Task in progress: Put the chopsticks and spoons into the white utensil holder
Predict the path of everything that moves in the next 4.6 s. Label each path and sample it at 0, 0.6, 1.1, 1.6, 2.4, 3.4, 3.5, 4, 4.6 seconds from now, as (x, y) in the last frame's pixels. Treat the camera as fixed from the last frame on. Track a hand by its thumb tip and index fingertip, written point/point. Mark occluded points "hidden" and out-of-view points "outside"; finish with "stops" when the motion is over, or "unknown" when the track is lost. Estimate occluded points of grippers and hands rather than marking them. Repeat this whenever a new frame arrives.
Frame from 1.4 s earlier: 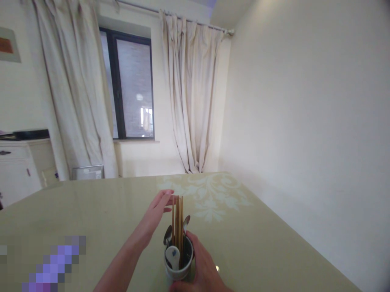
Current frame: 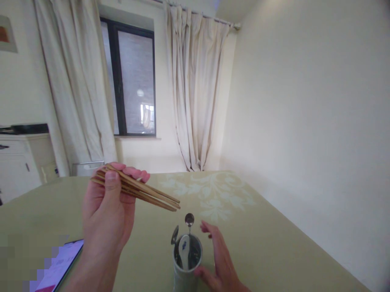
bundle of wooden chopsticks: (137, 188) (149, 195) (154, 192) (160, 188) (149, 220) (151, 223) (151, 224) (152, 224) (156, 221)
oval metal spoon: (174, 238) (174, 238) (174, 238) (174, 238) (174, 238) (182, 225) (184, 221) (187, 201) (190, 191)
left hand: (116, 168)/(123, 170) (127, 172)/(129, 170) (150, 179)/(153, 181) (174, 183)/(172, 180) (142, 222)/(147, 222) (147, 228)/(151, 222) (147, 229)/(150, 224) (151, 227)/(151, 223) (165, 219)/(162, 212)
right hand: (195, 277)/(203, 225) (171, 209)/(176, 215) (198, 187)/(189, 180) (214, 194)/(198, 174) (182, 234)/(178, 209) (185, 213)/(183, 214) (188, 205)/(186, 207) (196, 188)/(195, 192) (200, 180)/(198, 183)

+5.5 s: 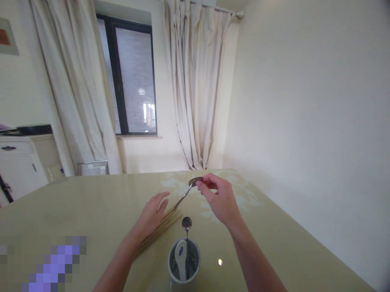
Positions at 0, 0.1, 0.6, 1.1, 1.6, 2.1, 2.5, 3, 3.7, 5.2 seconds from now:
white utensil holder: (184, 268) (184, 268) (184, 268) (184, 268) (184, 268) (184, 268) (184, 268) (184, 268) (190, 233) (188, 234)
oval metal spoon: (186, 193) (184, 189) (153, 200) (154, 215) (155, 215) stops
round long-handled metal spoon: (186, 231) (186, 231) (186, 231) (189, 232) (188, 207) (176, 192) (158, 202) (153, 216) (158, 211) (158, 211)
white ceramic soup spoon: (181, 258) (181, 258) (181, 258) (181, 258) (181, 258) (181, 258) (181, 258) (181, 258) (192, 224) (151, 205)
left hand: (167, 201)/(170, 196) (171, 191)/(176, 188) (153, 202)/(154, 207) (151, 217)/(153, 216) (175, 196)/(179, 194) (178, 195)/(181, 193) (156, 204)/(161, 204) (147, 217)/(150, 218) (148, 218)/(152, 219) (149, 205)/(151, 207)
right hand: (198, 182)/(195, 185) (195, 182)/(192, 186) (184, 217)/(187, 207) (189, 218)/(188, 224) (204, 185)/(201, 189) (193, 193)/(193, 182) (181, 232)/(185, 229) (179, 246)/(181, 241) (197, 217)/(192, 214) (184, 224)/(191, 201)

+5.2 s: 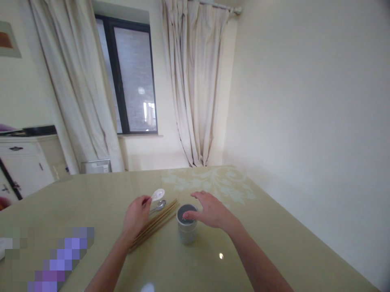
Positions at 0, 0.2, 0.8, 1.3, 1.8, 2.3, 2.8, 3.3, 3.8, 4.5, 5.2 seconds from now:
white utensil holder: (187, 225) (188, 224) (187, 225) (184, 226) (183, 224) (185, 221) (187, 218) (182, 219) (183, 225) (186, 229) (186, 229)
white ceramic soup spoon: (152, 199) (145, 206) (143, 210) (144, 210) (139, 211) stops
dark wooden chopstick: hidden hidden hidden hidden hidden hidden hidden hidden hidden (160, 202) (198, 192)
left hand: (151, 199)/(153, 201) (140, 205)/(140, 208) (138, 210)/(139, 214) (139, 209)/(140, 214) (165, 222)/(169, 208) (159, 226)/(167, 214) (158, 222)/(162, 219) (159, 221)/(162, 219) (157, 222)/(159, 221) (163, 206)/(159, 211) (159, 215)/(159, 219)
right hand: (184, 215)/(190, 195) (182, 229)/(187, 204) (184, 234)/(187, 210) (181, 235)/(183, 211) (176, 232)/(182, 211) (180, 231)/(186, 207) (181, 224)/(188, 204) (175, 227)/(182, 204) (178, 235)/(184, 209) (185, 199)/(187, 191) (204, 179)/(202, 186)

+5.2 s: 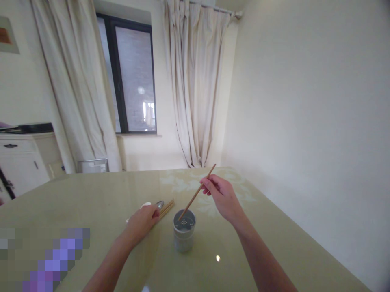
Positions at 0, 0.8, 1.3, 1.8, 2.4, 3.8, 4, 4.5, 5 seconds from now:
dark wooden chopstick: (197, 193) (186, 205) stops
wooden chopstick: hidden (159, 214) (183, 193) (204, 177) (193, 197) (191, 202) (191, 202) (187, 205) (187, 205)
wooden chopstick: hidden hidden hidden hidden hidden (157, 220) (158, 216) (170, 195) (224, 172)
left hand: (157, 216)/(157, 220) (156, 221)/(157, 222) (180, 198)/(178, 199) (169, 201)/(171, 206) (151, 222)/(153, 222) (158, 216)/(156, 220) (160, 212)/(158, 217) (174, 193)/(173, 193) (162, 203)/(163, 208)
right hand: (203, 180)/(201, 187) (187, 199)/(187, 206) (188, 191)/(184, 195) (210, 173)/(207, 176) (196, 187)/(196, 197) (195, 192)/(194, 203) (193, 193)/(193, 205) (197, 183)/(193, 186) (229, 166)/(225, 170)

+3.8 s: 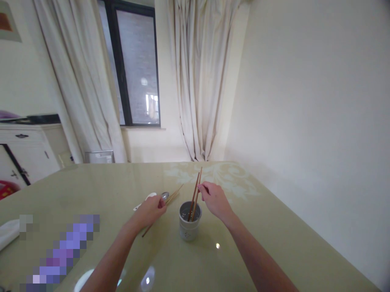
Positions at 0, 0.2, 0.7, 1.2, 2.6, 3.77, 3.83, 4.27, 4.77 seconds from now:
wooden chopstick: (163, 209) (163, 206) (176, 186) (233, 166) (195, 197) stops
wooden chopstick: hidden hidden hidden hidden (162, 210) (193, 186) (195, 186) (210, 184) (198, 196)
left hand: (163, 206)/(162, 209) (165, 203)/(163, 207) (179, 185)/(178, 185) (167, 194)/(168, 199) (156, 214)/(158, 211) (184, 194)/(182, 198) (185, 194)/(184, 199) (157, 209)/(159, 210) (156, 211)/(157, 210)
right hand: (199, 184)/(198, 196) (198, 186)/(198, 197) (203, 176)/(199, 179) (237, 160)/(232, 164) (194, 207)/(196, 207) (202, 175)/(196, 178) (205, 173)/(200, 176) (220, 169)/(216, 168) (200, 185)/(199, 195)

